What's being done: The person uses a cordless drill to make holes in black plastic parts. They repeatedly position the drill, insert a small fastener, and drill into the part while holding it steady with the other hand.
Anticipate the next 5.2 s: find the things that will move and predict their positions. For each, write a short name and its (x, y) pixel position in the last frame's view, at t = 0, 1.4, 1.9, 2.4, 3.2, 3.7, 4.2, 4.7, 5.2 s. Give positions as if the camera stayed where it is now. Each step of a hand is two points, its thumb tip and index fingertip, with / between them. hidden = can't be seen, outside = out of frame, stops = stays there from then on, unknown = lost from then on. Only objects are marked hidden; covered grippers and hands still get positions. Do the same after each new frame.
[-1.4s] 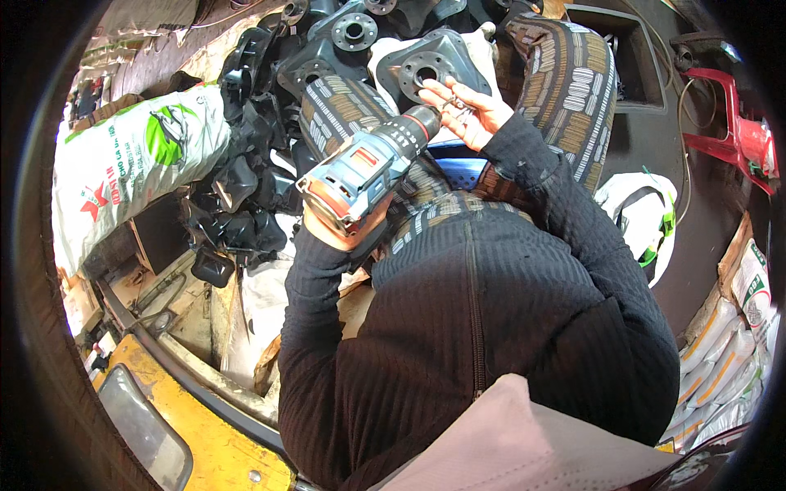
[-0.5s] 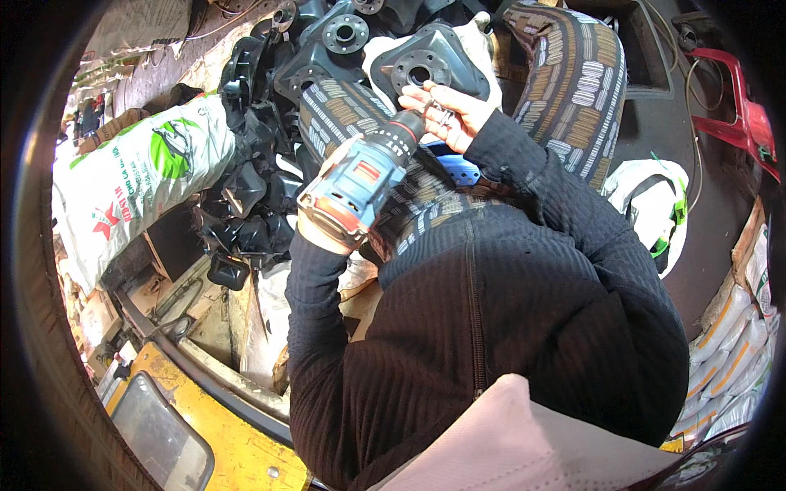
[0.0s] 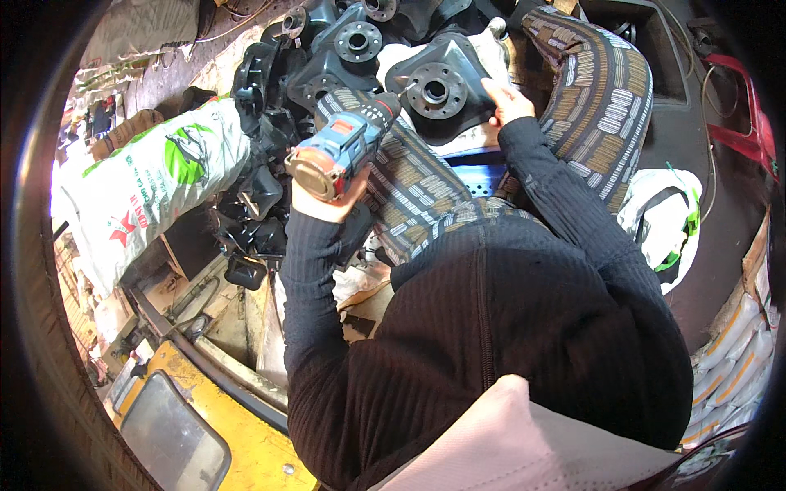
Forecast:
blue and red cordless drill: (340, 144) (348, 99) (354, 122) (352, 126) (391, 151) (424, 179) (363, 112) (370, 103) (367, 101)
handful of small screws: hidden hidden hidden hidden (475, 111) (462, 121) hidden hidden hidden
left hand: (364, 173)/(350, 142) (363, 128)/(354, 115) (352, 146)/(355, 120) (368, 156)/(367, 128) (410, 177)/(411, 150) (422, 200)/(417, 140) (375, 135)/(374, 109) (367, 127)/(368, 96) (370, 126)/(374, 95)
right hand: (483, 83)/(480, 85) (444, 83)/(450, 89) (448, 94)/(456, 102) (471, 76)/(464, 72) (473, 84)/(457, 82) (455, 95)/(443, 95) (469, 92)/(461, 90) (452, 103)/(453, 104) (449, 101)/(451, 102)

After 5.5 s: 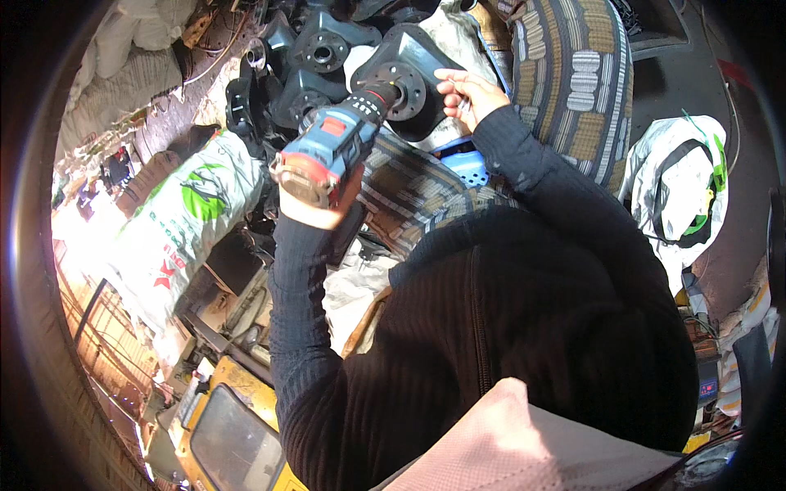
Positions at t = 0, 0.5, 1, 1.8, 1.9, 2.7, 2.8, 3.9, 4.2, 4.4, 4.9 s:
blue and red cordless drill: (332, 145) (369, 184) (390, 196) (364, 163) (369, 168) (367, 140) (365, 145) (366, 194) (368, 191) (394, 205) (326, 175)
handful of small screws: (464, 106) (443, 111) (441, 123) hidden hidden hidden hidden (437, 122) (434, 122) (432, 125) (451, 129)
left hand: (358, 169)/(347, 147) (395, 209)/(389, 187) (383, 201)/(386, 171) (373, 173)/(375, 143) (372, 170)/(379, 142) (380, 167)/(367, 140) (380, 169)/(370, 141) (391, 219)/(384, 196) (386, 214)/(386, 192) (397, 227)/(381, 179) (344, 198)/(339, 174)
right hand: (453, 83)/(439, 77) (437, 88)/(430, 86) (430, 98)/(423, 97) (422, 113)/(423, 113) (420, 115)/(422, 116) (419, 109)/(422, 108) (419, 112)/(423, 114) (431, 110)/(415, 92) (428, 109)/(409, 96) (423, 115)/(405, 100) (440, 107)/(427, 104)

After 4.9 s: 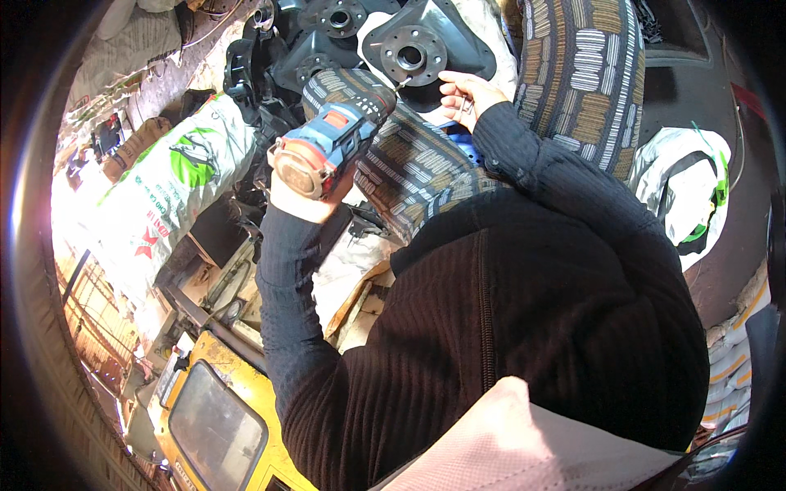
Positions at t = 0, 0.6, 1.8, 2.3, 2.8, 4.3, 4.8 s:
blue and red cordless drill: (329, 139) (351, 121) (387, 216) (387, 216) (387, 216) (429, 188) (428, 188)
black plastic part with flange: (421, 48) (422, 52) outside outside hidden hidden hidden
black plastic square funnel part: hidden hidden hidden (420, 213) (346, 230) (417, 74) (435, 53)
round black flange with holes: hidden hidden hidden hidden hidden (442, 18) (444, 41)
left hand: (347, 164)/(345, 138) (340, 155)/(339, 124) (337, 218)/(313, 205) (428, 219)/(403, 221) (349, 243)/(345, 239) (401, 202)/(410, 168) (423, 199)/(415, 157)
right hand: (457, 82)/(443, 77) (444, 76)/(450, 77) outside outside outside (501, 21)/outside (445, 32)/(466, 31)

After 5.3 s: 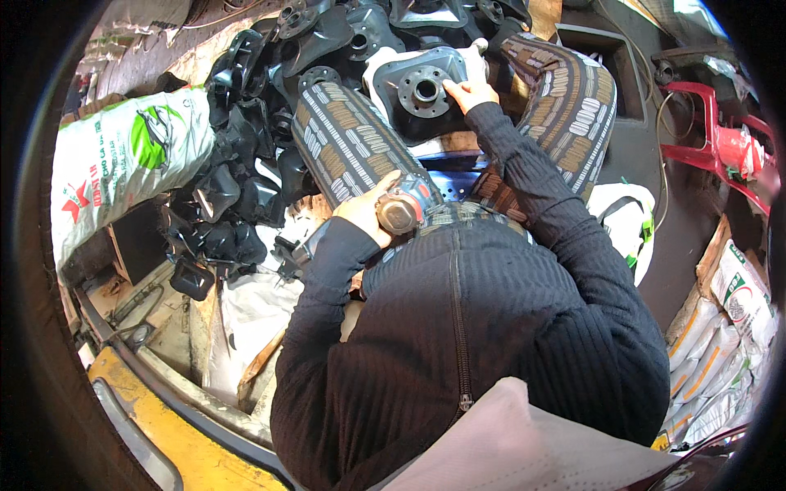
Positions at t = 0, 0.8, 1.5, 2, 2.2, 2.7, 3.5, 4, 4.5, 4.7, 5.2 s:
blue and red cordless drill: (399, 206) (367, 178) (362, 173) (345, 157) (330, 127) (327, 103) (329, 80) (339, 76) (334, 106) (338, 94) (371, 126)
round black flange with holes: (425, 91) (428, 92) (428, 92) (428, 92) (419, 98) (412, 95) (405, 94) (408, 97) (411, 106) (410, 104) (422, 91)
handful of small screws: hidden (460, 129) (456, 127) (433, 126) hidden hidden hidden hidden hidden hidden (456, 109)
left hand: (395, 227)/(394, 182) (395, 200)/(398, 175) (385, 199)/(390, 167) (366, 177)/(368, 145) (356, 150)/(355, 124) (348, 129)/(353, 95) (356, 108)/(346, 81) (353, 104)/(362, 75) (327, 121)/(328, 89) (334, 120)/(329, 93) (389, 154)/(404, 119)
right hand: (442, 84)/(454, 91) (465, 111)/(441, 96) (456, 100)/(441, 101) (443, 98)/(428, 96) (458, 99)/(457, 104) (432, 86)/(428, 88) (424, 83)/(422, 88) (425, 89)/(425, 94) (427, 97)/(429, 100) (424, 95)/(427, 99) (458, 92)/(448, 74)

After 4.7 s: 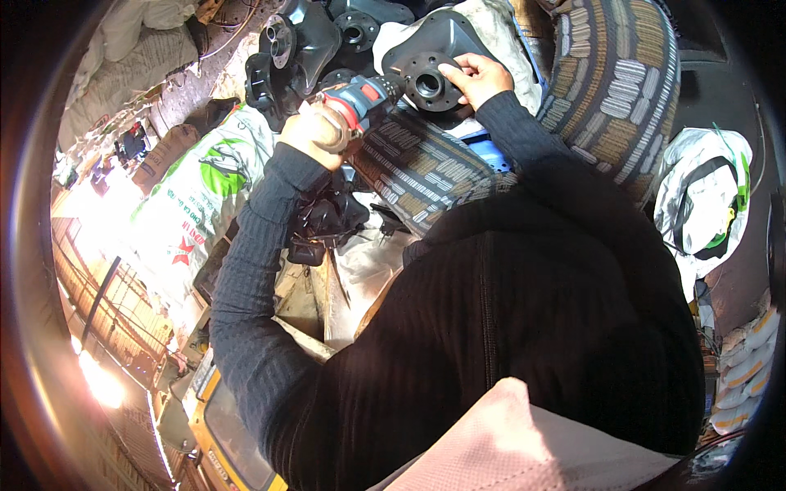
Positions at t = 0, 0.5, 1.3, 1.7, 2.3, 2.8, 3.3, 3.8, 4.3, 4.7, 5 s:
blue and red cordless drill: (351, 107) (378, 164) (376, 156) (353, 100) (362, 95) (366, 107) (368, 100) (393, 166) (401, 180) (379, 147) (403, 142)
handful of small screws: hidden (475, 84) hidden hidden hidden hidden hidden (473, 99) (466, 100) hidden hidden
left hand: (351, 146)/(336, 120) (397, 188)/(393, 157) (383, 167)/(384, 126) (362, 134)/(362, 93) (358, 135)/(357, 92) (355, 134)/(352, 89) (360, 114)/(371, 83) (394, 184)/(406, 149) (407, 203)/(399, 146) (381, 174)/(375, 127) (404, 144)/(409, 114)
right hand: (441, 71)/(449, 69) (468, 66)/(451, 44) (477, 72)/(466, 67) (452, 75)/(456, 67) (452, 77)/(453, 71) (453, 82)/(454, 77) (462, 77)/(460, 69) (473, 86)/(459, 66) (468, 89)/(456, 73) (476, 93)/(472, 86) (561, 106)/(540, 77)

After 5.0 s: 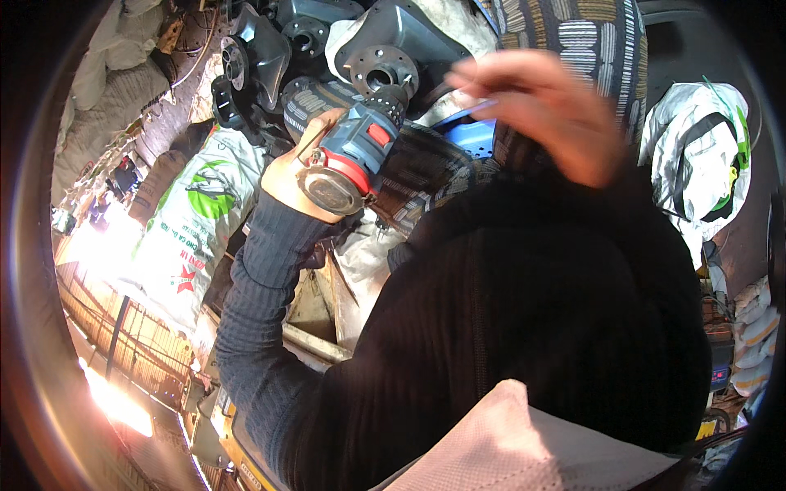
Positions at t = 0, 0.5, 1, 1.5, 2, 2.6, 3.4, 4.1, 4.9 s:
blue and red cordless drill: (357, 152) (367, 148) (326, 163) (334, 233) (338, 234) (335, 234) (312, 175) (327, 156) (326, 141)
small metal screw: hidden hidden hidden (614, 119) (476, 141) (471, 146) hidden hidden hidden
left hand: (357, 155)/(361, 121) (351, 133)/(370, 113) (348, 185)/(336, 154) (362, 242)/(348, 226) (362, 255)/(351, 234) (359, 252)/(348, 231) (333, 193)/(326, 171) (339, 183)/(323, 146) (343, 168)/(331, 133)
right hand: (519, 85)/(491, 54) (598, 70)/(600, 65) (609, 65)/(610, 60) (640, 125)/(643, 123) (497, 140)/(501, 131) (485, 145)/(486, 135) (444, 79)/(422, 50) (438, 103)/(410, 69) (441, 97)/(415, 60)

